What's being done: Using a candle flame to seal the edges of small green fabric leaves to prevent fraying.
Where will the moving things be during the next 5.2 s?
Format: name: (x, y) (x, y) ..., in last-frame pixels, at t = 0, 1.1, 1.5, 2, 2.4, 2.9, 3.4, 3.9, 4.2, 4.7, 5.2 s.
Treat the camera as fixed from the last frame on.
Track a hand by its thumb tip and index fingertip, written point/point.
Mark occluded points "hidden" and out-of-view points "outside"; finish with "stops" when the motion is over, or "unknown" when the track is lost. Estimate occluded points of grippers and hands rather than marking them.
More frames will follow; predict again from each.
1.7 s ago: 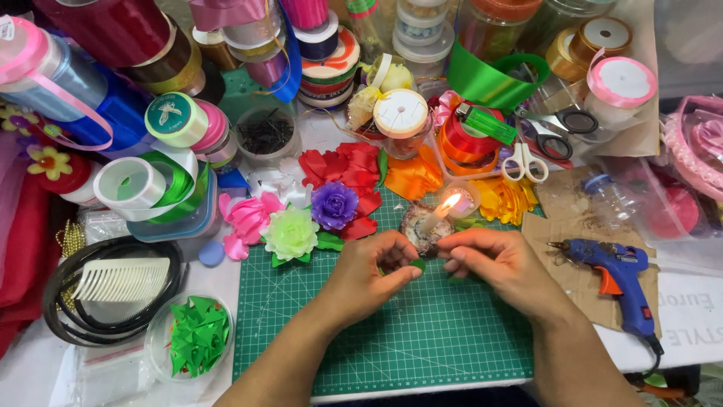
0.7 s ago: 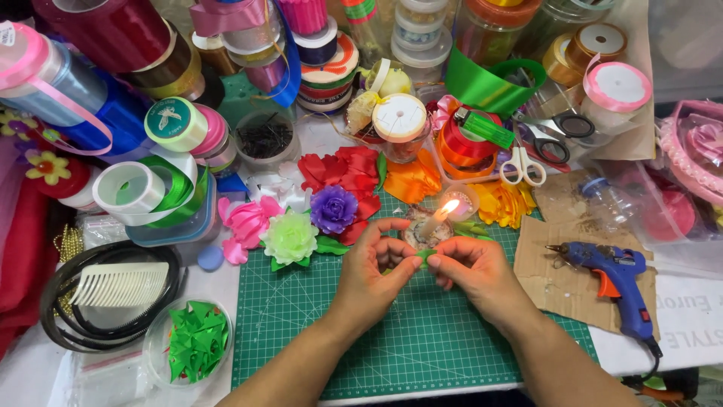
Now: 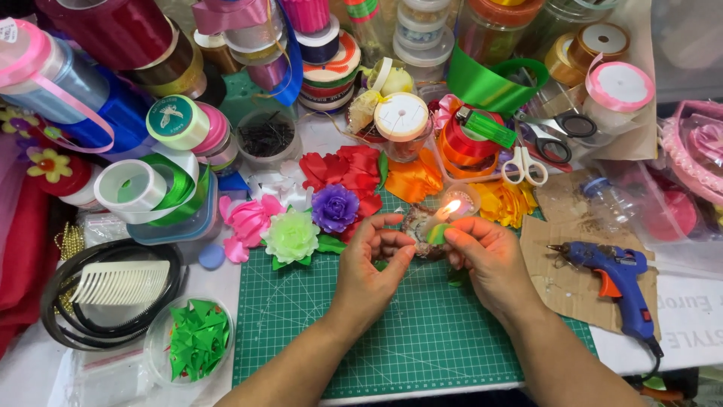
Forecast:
small green fabric leaf: (438, 234) (451, 223) (458, 218) (463, 219) (428, 253) (428, 265) (440, 246) (474, 208) (470, 206) (463, 211) (456, 220)
left hand: (411, 249)/(401, 218) (410, 249)/(403, 220) (410, 250)/(403, 220) (418, 254)/(407, 222) (425, 266)/(415, 228) (421, 266)/(414, 226) (417, 255)/(407, 220) (408, 249)/(397, 215) stops
right hand: (446, 232)/(443, 237) (463, 220)/(460, 225) (470, 214)/(466, 216) (473, 217)/(470, 219) (435, 258)/(434, 259) (430, 270)/(429, 272) (443, 254)/(445, 262) (472, 215)/(474, 223) (467, 212)/(468, 219) (462, 215)/(464, 227) (456, 222)/(456, 233)

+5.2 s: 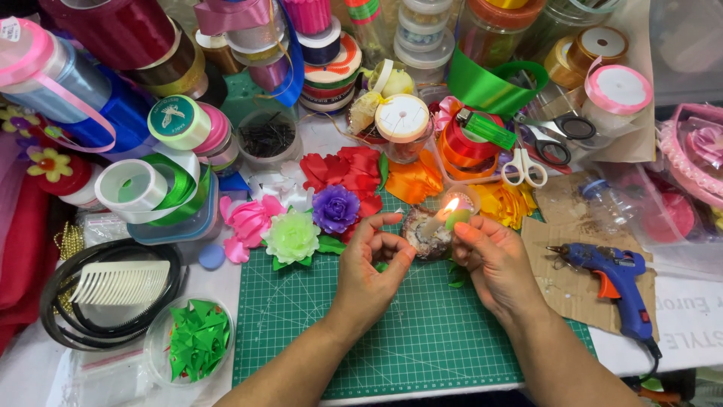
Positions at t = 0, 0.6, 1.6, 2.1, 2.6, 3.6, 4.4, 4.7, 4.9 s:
small green fabric leaf: (456, 220) (443, 227) (425, 245) (452, 233) (449, 228) (422, 252) stops
right hand: (457, 223)/(457, 234) (443, 233)/(441, 241) (423, 253)/(427, 258) (454, 234)/(452, 239) (452, 226)/(449, 233) (427, 256)/(428, 239) (423, 266)/(419, 246) stops

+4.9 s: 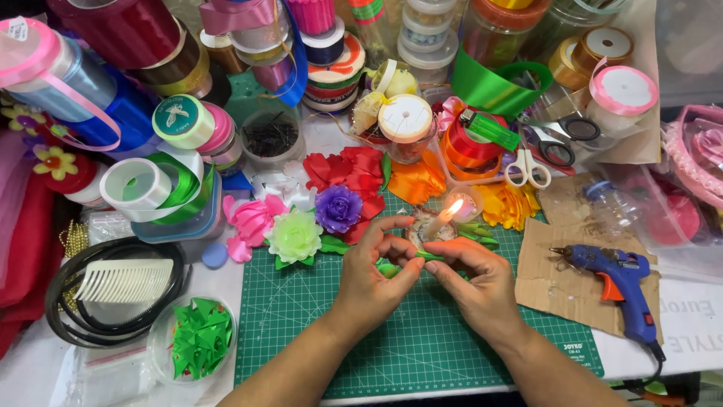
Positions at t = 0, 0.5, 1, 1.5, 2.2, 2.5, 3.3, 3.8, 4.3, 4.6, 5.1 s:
left hand: (420, 261)/(412, 222) (426, 261)/(412, 224) (427, 261)/(415, 226) (422, 255)/(413, 219) (429, 261)/(428, 248) (429, 263)/(429, 249) (427, 262)/(428, 252) (424, 257)/(426, 259) stops
right hand: (428, 266)/(424, 248) (432, 261)/(427, 250) (434, 260)/(429, 251) (430, 263)/(430, 255) (431, 262)/(431, 259) (431, 262)/(431, 261) (431, 263)/(431, 266) (429, 264)/(431, 261) stops

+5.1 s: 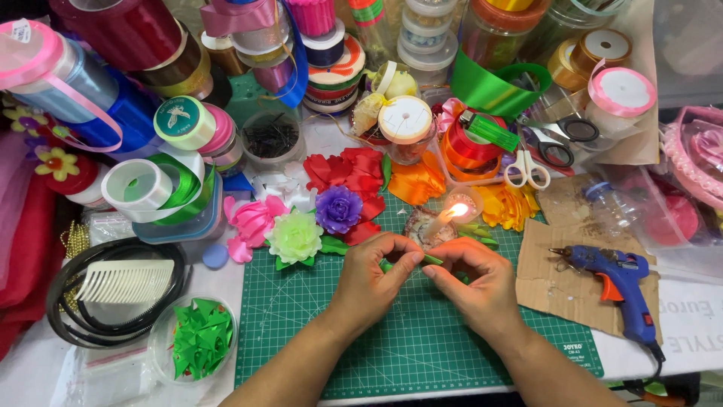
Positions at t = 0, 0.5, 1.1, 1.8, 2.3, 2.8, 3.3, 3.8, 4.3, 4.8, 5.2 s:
small green fabric leaf: (430, 260) (428, 259) (429, 262) (430, 258) (434, 253) (435, 249) (457, 234) (472, 210) (468, 208) (462, 213) (454, 218)
left hand: (421, 254)/(422, 257) (424, 257)/(424, 260) (424, 260)/(424, 265) (421, 256)/(421, 260) (423, 254)/(424, 258) (427, 260)/(426, 262) (419, 250)/(419, 245) (417, 250)/(417, 241) stops
right hand: (428, 267)/(428, 257) (433, 263)/(432, 262) (433, 264)/(434, 266) (440, 258)/(438, 257) (434, 258)/(430, 260) (437, 256)/(435, 258) (460, 238)/(458, 245) (472, 214)/(472, 222) (468, 214)/(467, 222) (464, 216)/(463, 225) (456, 218)/(456, 234)

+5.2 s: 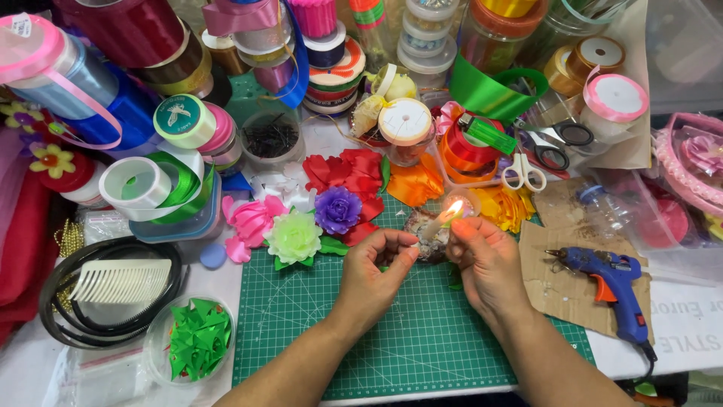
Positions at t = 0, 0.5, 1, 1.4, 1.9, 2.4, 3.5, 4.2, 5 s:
small green fabric leaf: (453, 219) (441, 231) (425, 248) (427, 258) (430, 259) (426, 263) hidden hidden hidden
small green fabric leaf: (387, 270) (387, 270) (387, 270) (387, 270) (387, 270) (387, 270) (387, 270) (428, 260) (430, 254)
left hand: (416, 250)/(417, 240) (416, 249)/(417, 240) (420, 251)/(420, 243) (422, 256)/(422, 245) (428, 260)/(420, 238) (418, 256)/(413, 235) (382, 254)/(378, 248) (429, 263)/(425, 257) (425, 258)/(416, 240)
right hand: (455, 219)/(455, 235) (442, 230)/(443, 243) (421, 258)/(424, 261) (433, 254)/(426, 242) (430, 259)/(429, 260) (435, 261)/(434, 266) (475, 239)/(483, 241) (434, 266)/(432, 262) (434, 260)/(434, 265)

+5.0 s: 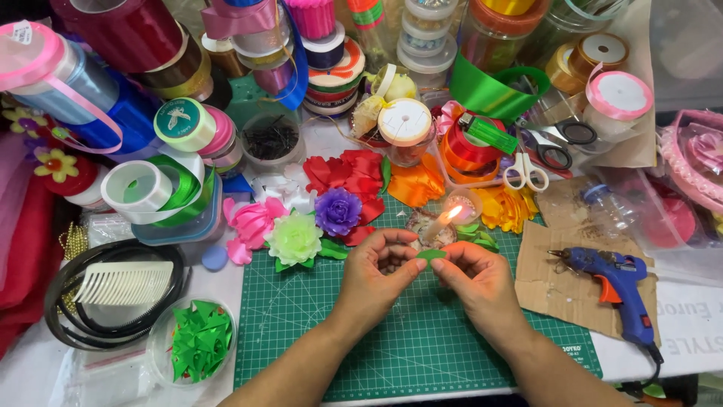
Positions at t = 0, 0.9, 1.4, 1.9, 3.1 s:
small green fabric leaf: (430, 256) (455, 240) (470, 218) (469, 215) (456, 227)
left hand: (425, 260)/(416, 242) (417, 253)/(407, 231) (407, 247)/(401, 224) stops
right hand: (434, 262)/(434, 267) (456, 245)/(459, 253) (471, 222)/(474, 233) (467, 219)/(470, 231) (455, 229)/(457, 241)

